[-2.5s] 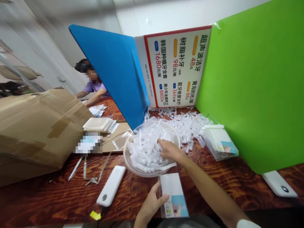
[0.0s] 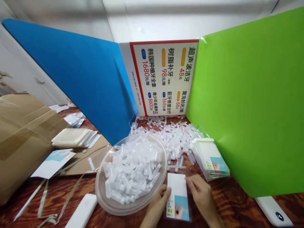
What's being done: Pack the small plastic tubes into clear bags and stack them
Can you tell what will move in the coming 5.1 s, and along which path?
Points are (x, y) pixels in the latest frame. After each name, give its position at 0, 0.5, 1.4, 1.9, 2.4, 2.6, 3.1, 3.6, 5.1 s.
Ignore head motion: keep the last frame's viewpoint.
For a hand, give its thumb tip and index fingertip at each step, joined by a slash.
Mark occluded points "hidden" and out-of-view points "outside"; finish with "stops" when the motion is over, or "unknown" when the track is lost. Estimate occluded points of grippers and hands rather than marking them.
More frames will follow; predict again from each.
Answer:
clear bag with white and teal card: (178, 195) (174, 205) (170, 211) (171, 220) outside outside outside (175, 225) hidden
small plastic tube: hidden (184, 163) (166, 189) hidden hidden hidden hidden hidden hidden
small plastic tube: hidden hidden hidden hidden hidden hidden (149, 178) (178, 200) hidden
left hand: (172, 188)/(171, 196) (168, 198)/(169, 205) (168, 193)/(171, 193) (169, 201)/(174, 203) (154, 223)/(163, 217) outside/(155, 224) outside/(158, 222) (172, 208)/(179, 205) (181, 197)/(185, 202)
right hand: (186, 179)/(183, 183) (181, 166)/(179, 160) (177, 168)/(170, 167) (177, 195)/(173, 196) (160, 208)/(165, 211) (145, 185)/(148, 191) (148, 183)/(148, 177) (181, 190)/(179, 194) (262, 190)/(259, 184)

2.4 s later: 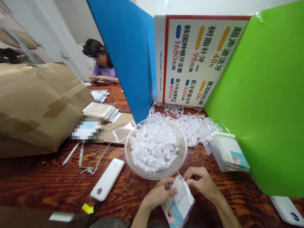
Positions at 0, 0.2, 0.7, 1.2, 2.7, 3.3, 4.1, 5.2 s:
clear bag with white and teal card: (178, 202) (172, 206) (173, 208) (191, 197) hidden hidden hidden hidden
clear bag with white and teal card: (230, 151) (230, 151) (230, 151) (230, 151) (230, 151) (199, 170) (189, 188) (178, 200)
small plastic tube: hidden hidden (174, 155) (196, 178) hidden hidden hidden hidden
left hand: (177, 190)/(180, 189) (166, 202)/(174, 192) (174, 206)/(176, 191) (194, 183)/(195, 183) (199, 177)/(199, 182) (195, 167)/(199, 172) (190, 182)/(189, 183) (180, 201)/(177, 185)
right hand: (183, 180)/(186, 184) (171, 160)/(173, 165) (173, 159)/(172, 154) (201, 171)/(196, 174) (289, 188)/(285, 182) (213, 189)/(206, 186) (202, 164)/(198, 163) (179, 167)/(178, 165)

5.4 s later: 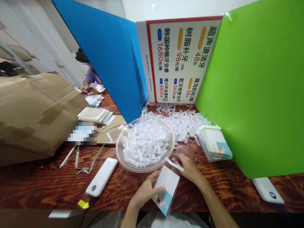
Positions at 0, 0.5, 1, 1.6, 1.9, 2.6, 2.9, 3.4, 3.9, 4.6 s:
clear bag with white and teal card: (166, 189) (166, 192) (156, 194) (154, 196) (163, 194) (191, 187) (239, 209) hidden hidden hidden
clear bag with white and teal card: (216, 142) (216, 142) (216, 142) (216, 142) (216, 142) (216, 142) (216, 142) (216, 142) (200, 154) (173, 176)
small plastic tube: hidden hidden hidden (156, 143) (177, 166) (203, 175) hidden hidden hidden hidden
left hand: (165, 191)/(166, 178) (166, 195)/(167, 183) (155, 201)/(159, 184) (148, 194)/(151, 183) (160, 192)/(160, 184) (191, 182)/(185, 178) (195, 182)/(194, 177) (188, 175)/(188, 188) (176, 158)/(186, 163) (173, 170)/(173, 171)
right hand: (175, 161)/(172, 155) (178, 164)/(177, 157) (165, 176)/(167, 176) (157, 147)/(155, 143) (180, 163)/(177, 163) (207, 172)/(199, 176) (248, 193)/(249, 196) (261, 170)/(259, 165) (205, 171)/(197, 168) (193, 149)/(189, 145)

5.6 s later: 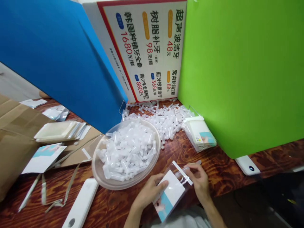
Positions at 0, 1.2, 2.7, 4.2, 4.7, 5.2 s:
clear bag with white and teal card: (169, 194) (172, 196) (172, 193) (159, 201) (159, 205) (152, 208)
small plastic tube: hidden hidden (194, 169) (169, 167) hidden hidden
left hand: (169, 181)/(171, 183) (175, 182)/(168, 188) (170, 178)/(174, 179) (155, 183)/(158, 183) (155, 185)/(161, 184) (151, 206)/(152, 181)
right hand: (187, 170)/(188, 168) (189, 169)/(189, 168) (197, 173)/(194, 170) (171, 161)/(175, 158) (158, 170)/(160, 176) (150, 149)/(147, 151)

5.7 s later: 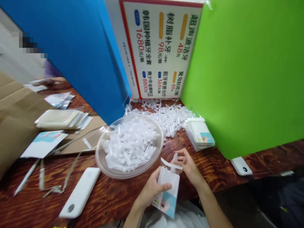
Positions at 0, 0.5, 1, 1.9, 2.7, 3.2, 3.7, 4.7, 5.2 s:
clear bag with white and teal card: (167, 190) (186, 184) (260, 194) hidden hidden hidden hidden hidden hidden
clear bag with white and teal card: (200, 133) (200, 133) (200, 133) (174, 157) (168, 183) (167, 187) (160, 191) (149, 194) (155, 199)
small plastic tube: hidden hidden hidden hidden hidden (177, 160) (165, 164) hidden hidden
left hand: (173, 186)/(172, 169) (195, 182)/(188, 167) (191, 171)/(190, 171) (168, 157)/(175, 160) (169, 183)/(168, 179) (167, 183)/(167, 182) (158, 185)/(161, 180) (144, 175)/(150, 176) (150, 182)/(153, 169)
right hand: (174, 161)/(175, 155) (204, 163)/(193, 169) (268, 169)/(270, 170) (185, 168)/(181, 168) (172, 156)/(170, 150) (179, 157)/(178, 153) (167, 162)/(166, 158) (159, 158)/(154, 159) (161, 161)/(156, 160)

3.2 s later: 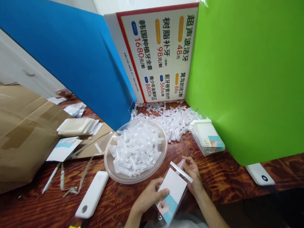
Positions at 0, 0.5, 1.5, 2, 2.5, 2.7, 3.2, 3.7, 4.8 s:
clear bag with white and teal card: (171, 194) (165, 198) (153, 201) (159, 207) (161, 206) (159, 206) (159, 203) (173, 201) hidden
small plastic tube: (181, 165) (169, 170) hidden hidden hidden hidden hidden hidden hidden
left hand: (170, 191)/(171, 189) (161, 192)/(165, 186) (148, 181)/(155, 182) (154, 189)/(157, 175) (158, 187)/(161, 177) (154, 189)/(155, 182) (151, 187)/(154, 177) (172, 181)/(169, 179) (172, 170)/(172, 163)
right hand: (183, 163)/(182, 158) (171, 168)/(170, 163) (163, 163)/(158, 164) (166, 166)/(160, 165) (162, 176)/(165, 178) (160, 168)/(162, 173) (147, 157)/(144, 157) (181, 167)/(184, 168) outside

